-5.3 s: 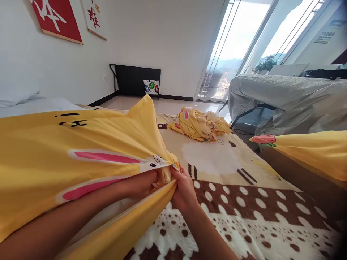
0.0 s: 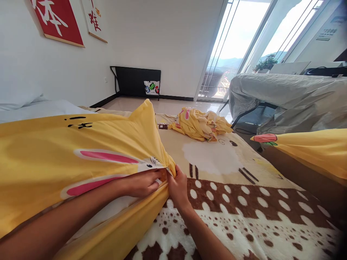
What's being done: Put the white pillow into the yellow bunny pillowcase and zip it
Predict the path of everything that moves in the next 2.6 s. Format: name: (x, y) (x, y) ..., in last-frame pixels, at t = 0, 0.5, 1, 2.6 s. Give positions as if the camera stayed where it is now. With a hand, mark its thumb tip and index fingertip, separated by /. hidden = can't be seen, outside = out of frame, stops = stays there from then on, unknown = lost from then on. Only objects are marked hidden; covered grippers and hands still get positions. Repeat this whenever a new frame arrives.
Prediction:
left hand: (159, 184)/(168, 183) (160, 175)/(169, 175) (166, 172)/(171, 173) (161, 171)/(170, 163)
right hand: (167, 170)/(166, 169) (169, 174)/(166, 168) (169, 173)/(167, 169) (161, 172)/(163, 181)

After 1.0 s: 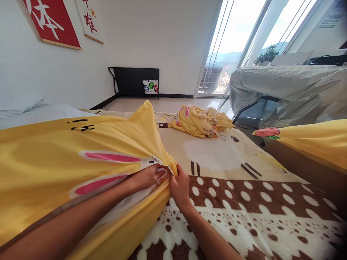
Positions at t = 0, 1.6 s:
left hand: (167, 171)/(172, 171) (162, 169)/(171, 162)
right hand: (170, 171)/(168, 167) (162, 171)/(165, 180)

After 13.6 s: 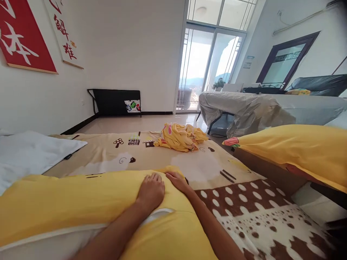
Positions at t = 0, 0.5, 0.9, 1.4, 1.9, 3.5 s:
yellow bunny pillowcase: (100, 206) (111, 205) (113, 204) (112, 204) (110, 203) (98, 199)
white pillow: (60, 246) (90, 235) (96, 232) (91, 232) (78, 234) (64, 228)
left hand: (165, 182)/(164, 176) (168, 183)/(167, 174) (185, 203)/(182, 200) (184, 203)/(183, 198) (167, 168)/(171, 173) (118, 213)/(132, 203)
right hand: (168, 172)/(164, 175) (175, 168)/(174, 176) (180, 167)/(176, 171) (178, 167)/(177, 170) (179, 175)/(177, 175) (159, 174)/(154, 173)

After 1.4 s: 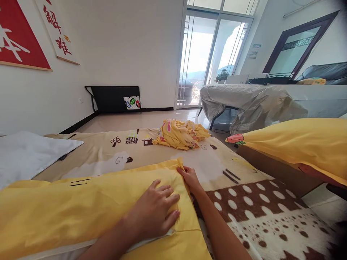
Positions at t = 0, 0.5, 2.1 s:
yellow bunny pillowcase: (100, 213) (95, 215) (82, 210)
white pillow: (68, 254) (51, 259) (37, 248)
left hand: (180, 213)/(180, 206) (162, 171)/(167, 177) (102, 228)/(121, 214)
right hand: (176, 168)/(175, 171) (175, 179)/(174, 178) (153, 178)/(149, 176)

